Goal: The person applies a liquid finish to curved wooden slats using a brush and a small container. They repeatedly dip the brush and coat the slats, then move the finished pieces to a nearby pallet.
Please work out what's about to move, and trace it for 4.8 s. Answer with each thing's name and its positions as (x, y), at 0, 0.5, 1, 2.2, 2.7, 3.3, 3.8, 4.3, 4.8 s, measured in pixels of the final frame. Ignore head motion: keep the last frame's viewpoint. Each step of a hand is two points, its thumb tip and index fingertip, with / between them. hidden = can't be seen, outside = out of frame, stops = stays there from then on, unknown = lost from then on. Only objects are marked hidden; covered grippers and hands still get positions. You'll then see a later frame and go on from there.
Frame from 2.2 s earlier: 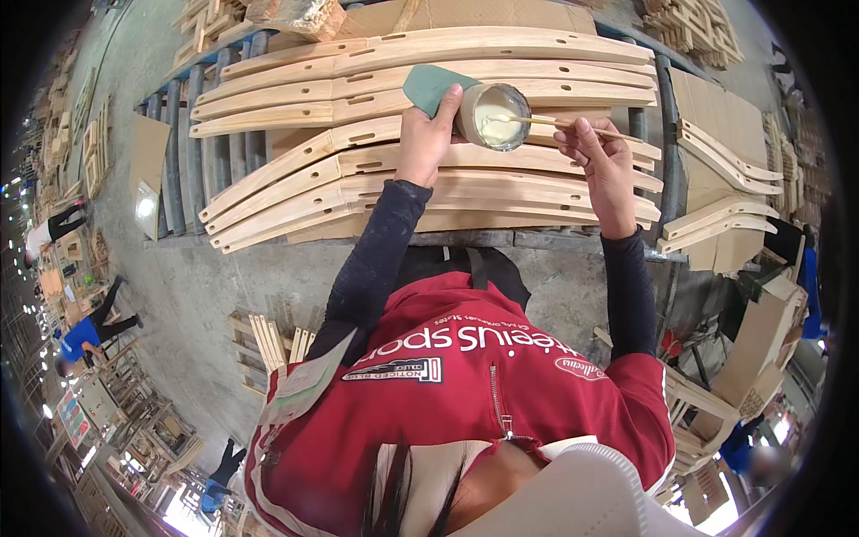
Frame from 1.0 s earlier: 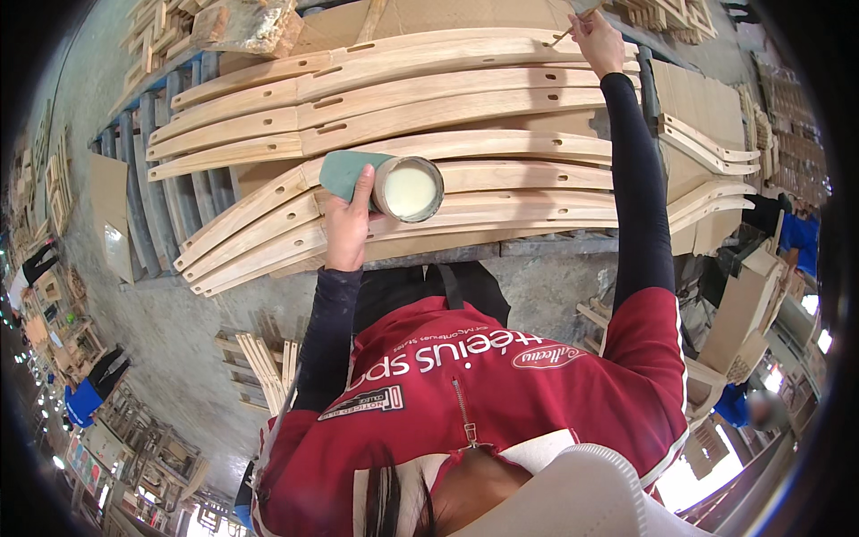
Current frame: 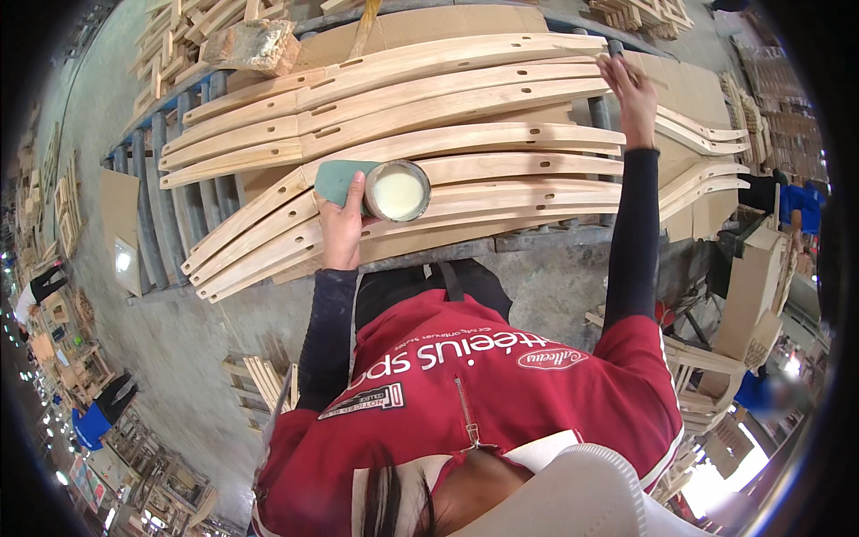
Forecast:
small round container of cream liquid: (397, 191) (436, 236) (393, 256) (309, 262) (317, 253) (297, 274) (298, 275) (291, 265) (291, 248)
thin wooden brush: (628, 68) (567, 189) (483, 251) (353, 275) (393, 238) (418, 219) (390, 226) (386, 227) (400, 227)
flat green pad: (341, 181) (385, 226) (342, 248) (266, 238) (275, 233) (258, 257) (259, 258) (252, 252) (250, 235)
left hand: (354, 175)/(363, 173) (404, 224)/(410, 221) (357, 249)/(366, 242) (276, 244)/(292, 240) (287, 239)/(300, 233) (269, 260)/(281, 253) (269, 261)/(281, 255) (261, 254)/(273, 248) (259, 238)/(272, 230)
right hand: (618, 63)/(611, 58) (587, 184)/(578, 185) (493, 243)/(492, 243) (362, 273)/(362, 272) (407, 243)/(410, 234) (422, 214)/(427, 211) (381, 222)/(392, 224) (376, 224)/(385, 225) (403, 226)/(402, 222)

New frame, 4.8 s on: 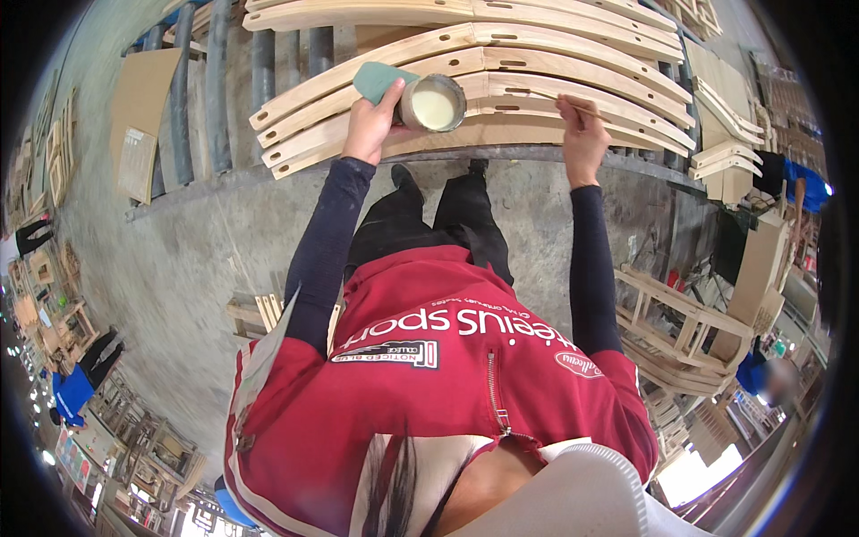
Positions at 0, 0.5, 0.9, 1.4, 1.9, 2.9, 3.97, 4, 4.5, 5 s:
small round container of cream liquid: (434, 103) (460, 90) (459, 89) (449, 93) (437, 103) (419, 109) (441, 71) (443, 70) (448, 44) (457, 49)
thin wooden brush: (564, 103) (532, 109) (524, 94) (557, 72) (556, 72) (546, 65) (554, 81) (548, 80) (523, 54) (523, 43)
flat green pad: (378, 82) (405, 55) (404, 59) (396, 65) (382, 78) (363, 88) (382, 42) (385, 40) (390, 15) (406, 21)
left hand: (402, 81)/(405, 84) (428, 60)/(433, 66) (427, 61)/(433, 67) (420, 66)/(425, 73) (404, 78)/(409, 85) (383, 86)/(390, 90) (405, 45)/(409, 51) (409, 40)/(413, 47) (416, 16)/(422, 27) (426, 23)/(430, 33)
right hand: (568, 102)/(566, 100) (526, 105)/(527, 104) (546, 91)/(538, 92) (570, 67)/(569, 69) (556, 64)/(558, 69) (541, 61)/(545, 64) (548, 74)/(547, 73) (541, 76)/(541, 76) (542, 46)/(537, 48) (555, 39)/(546, 41)

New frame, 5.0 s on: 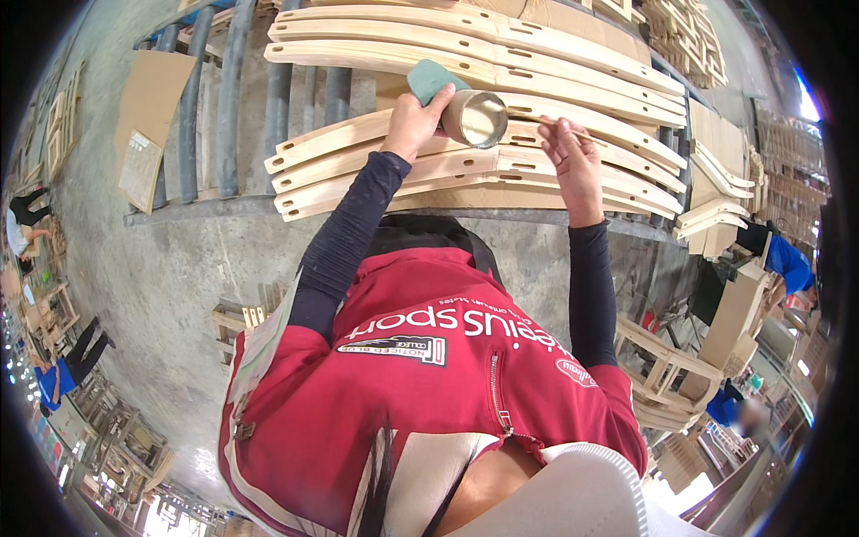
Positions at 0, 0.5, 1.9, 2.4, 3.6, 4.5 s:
small round container of cream liquid: (475, 118) (456, 121) (448, 110) (471, 93) (449, 96) (440, 93)
thin wooden brush: (540, 122) (563, 118) (572, 112) (541, 112) (566, 76) (550, 65)
flat green pad: (431, 81) (410, 87) (400, 76) (420, 54) (400, 65) (390, 65)
left hand: (450, 88)/(451, 95) (431, 91)/(431, 98) (421, 78)/(424, 89) (442, 58)/(444, 73) (423, 66)/(424, 74) (412, 65)/(414, 78)
right hand: (570, 124)/(561, 123) (571, 112)/(568, 115) (574, 111)/(573, 110) (540, 106)/(536, 107) (566, 68)/(569, 75) (546, 61)/(550, 64)

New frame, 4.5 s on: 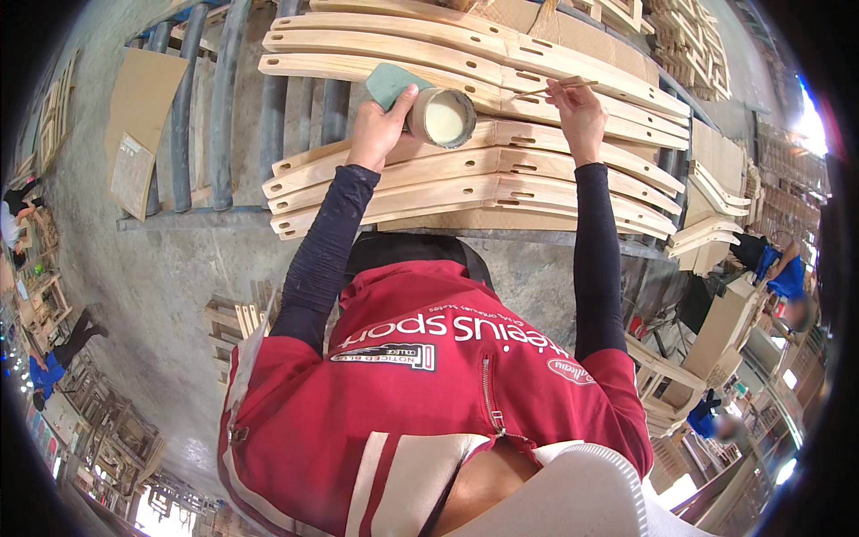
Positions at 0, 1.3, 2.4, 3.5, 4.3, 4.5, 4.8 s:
small round container of cream liquid: (442, 117) (475, 95) (449, 109) (442, 106) (469, 82) stops
thin wooden brush: (557, 89) (544, 111) (562, 68) (551, 65) (550, 102) (546, 99) (544, 95)
flat green pad: (391, 85) (424, 55) (398, 74) (389, 75) (413, 46) stops
left hand: (414, 87)/(416, 98) (446, 62)/(448, 72) (422, 75)/(424, 88) (413, 75)/(417, 90) (437, 47)/(442, 61) (437, 48)/(442, 61) (443, 46)/(447, 56)
right hand: (553, 85)/(557, 87) (568, 109)/(561, 106) (562, 60)/(567, 67) (551, 56)/(557, 65) (544, 97)/(545, 98) (555, 95)/(551, 95) (565, 92)/(559, 92)

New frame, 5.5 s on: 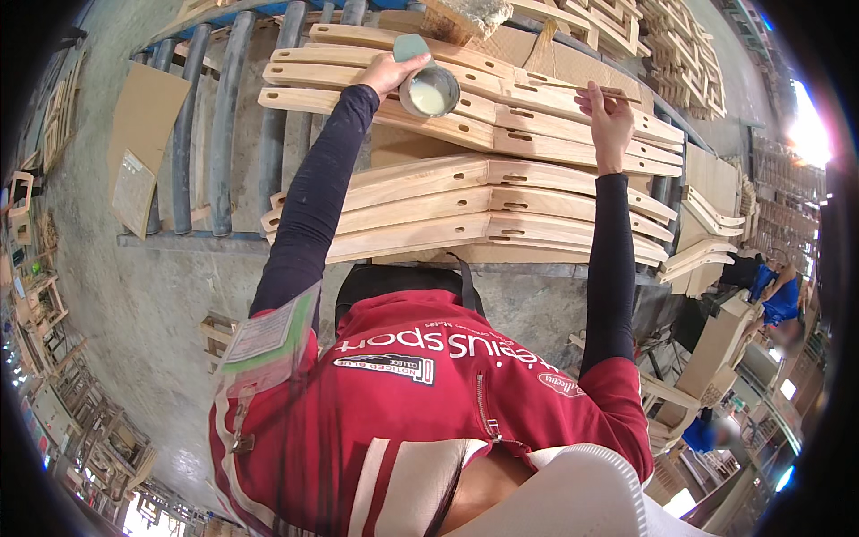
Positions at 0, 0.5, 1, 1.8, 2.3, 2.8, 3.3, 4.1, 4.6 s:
small round container of cream liquid: (429, 91) (433, 89) (433, 89) (435, 89) (429, 87) (378, 137) (352, 222) (453, 275) (456, 293)
thin wooden brush: (584, 91) (567, 86) (561, 68) (560, 71) (570, 87) (584, 168) (550, 238) (525, 302) (524, 318)
flat green pad: (409, 48) (410, 49) (410, 50) (413, 52) (408, 52) (340, 119) (308, 214) (400, 241) (402, 267)
left hand: (428, 55)/(425, 61) (424, 60)/(420, 65) (421, 62)/(418, 62) (428, 60)/(418, 67) (423, 59)/(420, 57) (356, 116)/(363, 109) (319, 211)/(333, 207) (423, 253)/(425, 248) (430, 279)/(429, 269)
right hand: (591, 83)/(590, 88) (570, 77)/(573, 85) (553, 61)/(564, 67) (552, 62)/(559, 68) (571, 81)/(573, 85) (601, 179)/(597, 171) (557, 237)/(548, 228) (519, 305)/(515, 298) (530, 319)/(527, 313)

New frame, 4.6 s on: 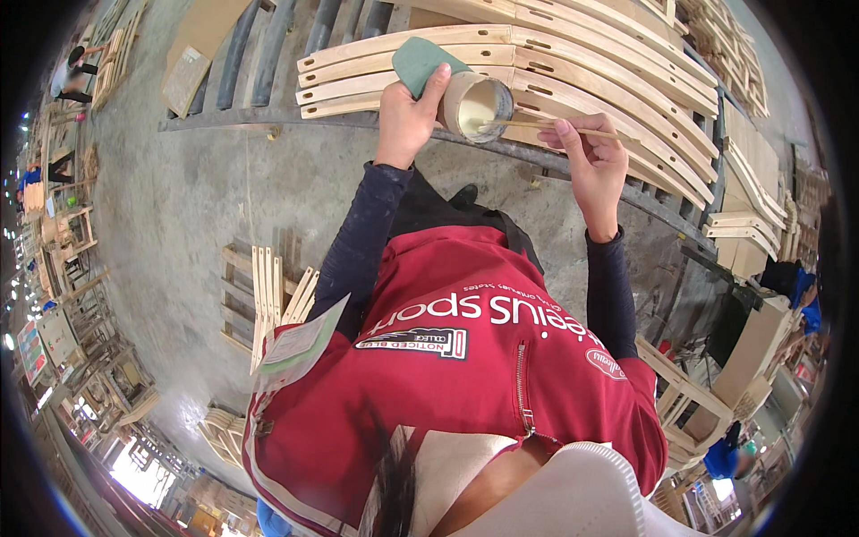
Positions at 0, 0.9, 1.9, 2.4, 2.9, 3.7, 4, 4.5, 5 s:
small round container of cream liquid: (476, 106) (439, 73) (436, 88) (421, 91) (419, 90) (410, 89) (413, 83) (428, 70) (429, 71)
thin wooden brush: (553, 128) (507, 102) (545, 89) (538, 93) (539, 90) (526, 87) (536, 88) (491, 80) (493, 78)
flat green pad: (420, 63) (391, 32) (393, 54) (377, 58) (376, 57) (367, 58) (370, 52) (387, 30) (386, 34)
left hand: (446, 68)/(449, 83) (409, 36)/(418, 56) (409, 56)/(415, 74) (393, 60)/(402, 72) (392, 58)/(400, 70) (382, 57)/(392, 72) (386, 52)/(393, 64) (402, 34)/(407, 55) (401, 38)/(409, 54)
right hand: (559, 123)/(557, 126) (514, 93)/(518, 100) (560, 87)/(560, 90) (541, 87)/(544, 93) (543, 82)/(544, 88) (521, 82)/(527, 88) (534, 85)/(536, 85) (484, 74)/(488, 76) (512, 71)/(507, 76)

